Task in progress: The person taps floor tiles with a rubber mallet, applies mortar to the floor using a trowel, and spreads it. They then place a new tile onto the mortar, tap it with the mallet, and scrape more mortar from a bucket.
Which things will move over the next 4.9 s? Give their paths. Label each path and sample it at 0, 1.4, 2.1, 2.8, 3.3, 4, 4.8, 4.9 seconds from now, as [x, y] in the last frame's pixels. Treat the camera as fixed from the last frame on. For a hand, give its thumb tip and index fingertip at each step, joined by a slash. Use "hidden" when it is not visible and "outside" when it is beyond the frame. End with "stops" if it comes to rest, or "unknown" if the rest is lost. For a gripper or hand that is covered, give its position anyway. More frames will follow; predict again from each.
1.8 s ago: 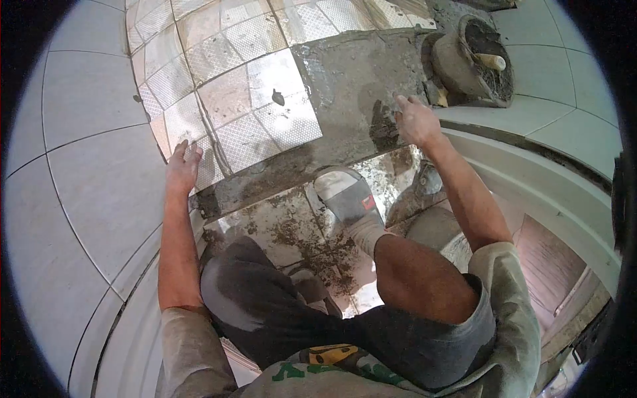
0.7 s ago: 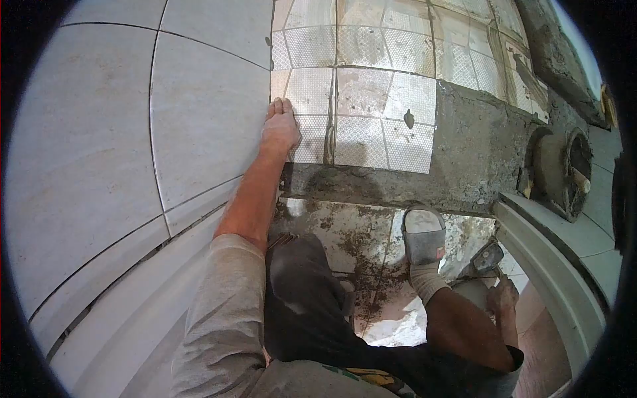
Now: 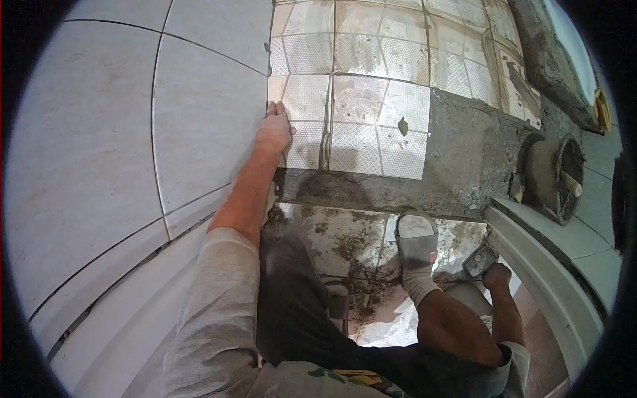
rubber mallet with wooden handle: [483, 263] [286, 95] [289, 100] [276, 107] [273, 105] [271, 108] [278, 104] [270, 104]
left hand: [291, 130]/[276, 103] [292, 130]/[280, 117] [293, 133]/[280, 120] [294, 133]/[279, 122] [288, 129]/[279, 119] [285, 143]/[280, 137] [284, 133]/[277, 120] [284, 137]/[278, 125]
right hand: [488, 276]/[492, 277] [316, 114]/[327, 121] [323, 121]/[334, 129] [315, 126]/[327, 133] [310, 125]/[322, 130] [312, 129]/[320, 133] [317, 131]/[326, 136] [311, 125]/[320, 130]

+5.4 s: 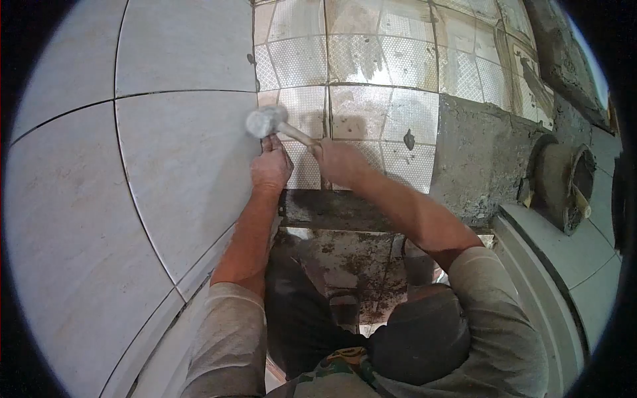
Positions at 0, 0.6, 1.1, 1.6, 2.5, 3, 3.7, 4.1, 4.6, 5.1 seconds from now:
rubber mallet with wooden handle: [276, 124] [264, 125] [259, 124] [266, 127] [283, 125] [441, 126] [473, 185] [468, 191] [474, 196] [471, 202]
left hand: [282, 156]/[273, 141] [281, 150]/[270, 136] [278, 157]/[270, 136] [280, 154]/[274, 142] [282, 149]/[272, 135] [291, 150]/[271, 136] [322, 194]/[335, 168] [329, 178]/[330, 150] [349, 130]/[337, 99] [318, 110]/[295, 85]
right hand: [308, 151]/[321, 153] [309, 147]/[322, 154] [305, 146]/[320, 149] [311, 148]/[322, 150] [328, 160]/[337, 161] [454, 189]/[444, 198] [472, 240]/[463, 243] [468, 245]/[463, 242] [473, 247]/[468, 250] [475, 250]/[469, 253]

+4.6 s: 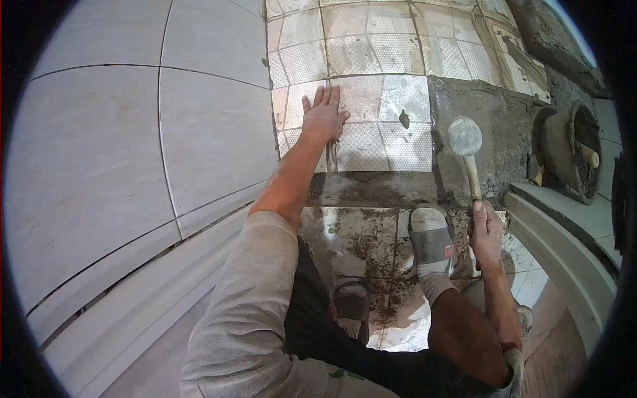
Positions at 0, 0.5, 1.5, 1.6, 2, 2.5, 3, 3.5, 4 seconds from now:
rubber mallet with wooden handle: [468, 153] [466, 159] [466, 167] [466, 169] [464, 176] [464, 178] [462, 181] [465, 184] [472, 180]
left hand: [347, 113]/[335, 88] [319, 98]/[300, 80] [300, 93]/[285, 81] [301, 95]/[286, 82] [314, 91]/[300, 76] [335, 105]/[332, 83] [334, 143]/[338, 123] [334, 175]/[343, 155] [327, 131]/[317, 109]
right hand: [476, 205]/[474, 214] [478, 206]/[475, 217] [477, 214]/[475, 226] [476, 215]/[473, 227] [474, 221]/[471, 231] [474, 225]/[472, 232] [472, 227]/[469, 236] [472, 230]/[465, 239] [477, 230]/[466, 237]

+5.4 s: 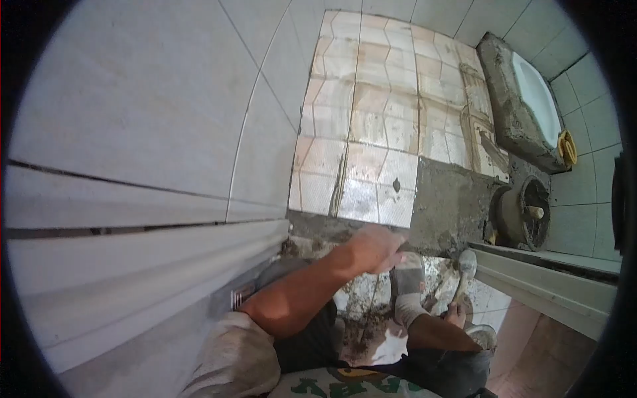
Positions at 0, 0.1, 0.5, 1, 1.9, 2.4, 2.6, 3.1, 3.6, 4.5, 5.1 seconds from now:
rubber mallet with wooden handle: [466, 273] [465, 275] [458, 286] [458, 285] [450, 286] [452, 280] stops
left hand: [401, 257]/[400, 233] [404, 260]/[403, 235] [404, 265]/[404, 243] [402, 260]/[403, 240] [403, 262]/[401, 242] [403, 261]/[400, 241] [402, 261]/[400, 241] [405, 263]/[403, 245] [405, 266]/[400, 252] [407, 266]/[410, 246] [407, 268]/[407, 245]
right hand: [454, 304]/[450, 308] [451, 303]/[448, 308] [447, 318]/[444, 322] [445, 319]/[445, 322] [439, 309]/[442, 310] [447, 288]/[450, 284] [449, 280]/[452, 275] [447, 275]/[453, 269] [442, 276]/[447, 269] [436, 276]/[441, 266] [434, 272]/[437, 266]

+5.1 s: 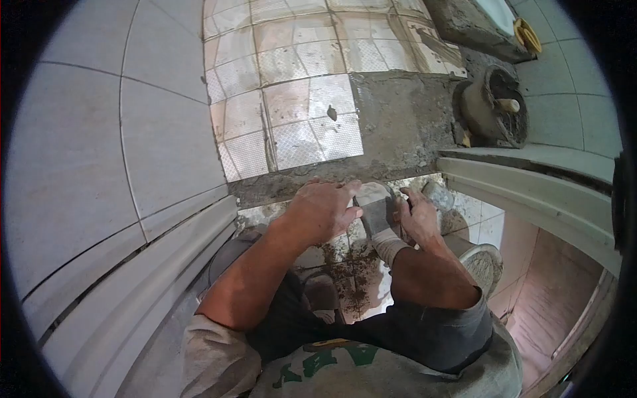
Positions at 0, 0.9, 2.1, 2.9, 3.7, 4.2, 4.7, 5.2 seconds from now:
left hand: [357, 214]/[352, 184] [358, 212]/[354, 182] [384, 168]/[369, 147] unknown
right hand: [402, 200]/[405, 191] [404, 200]/[409, 199] [420, 115]/[425, 114] [605, 251]/[591, 247] unknown

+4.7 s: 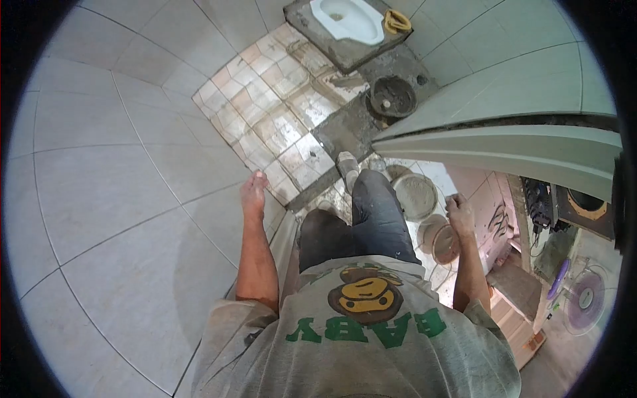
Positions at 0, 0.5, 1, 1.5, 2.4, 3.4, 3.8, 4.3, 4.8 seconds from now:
left hand: [261, 173]/[260, 172] [306, 88]/[304, 93] [399, 15]/[393, 22] [456, 9]/[451, 15] [482, 53]/[478, 56] [505, 78]/[495, 87] [500, 74]/[490, 88] [493, 77]/[484, 92] [408, 100]/[409, 105]
right hand: [448, 199]/[449, 200] [497, 172]/[492, 173] [501, 153]/[496, 155] [497, 140]/[492, 144] [541, 156]/[536, 166] [307, 9]/[301, 13] outside [314, 15]/[308, 15] [318, 80]/[312, 80]

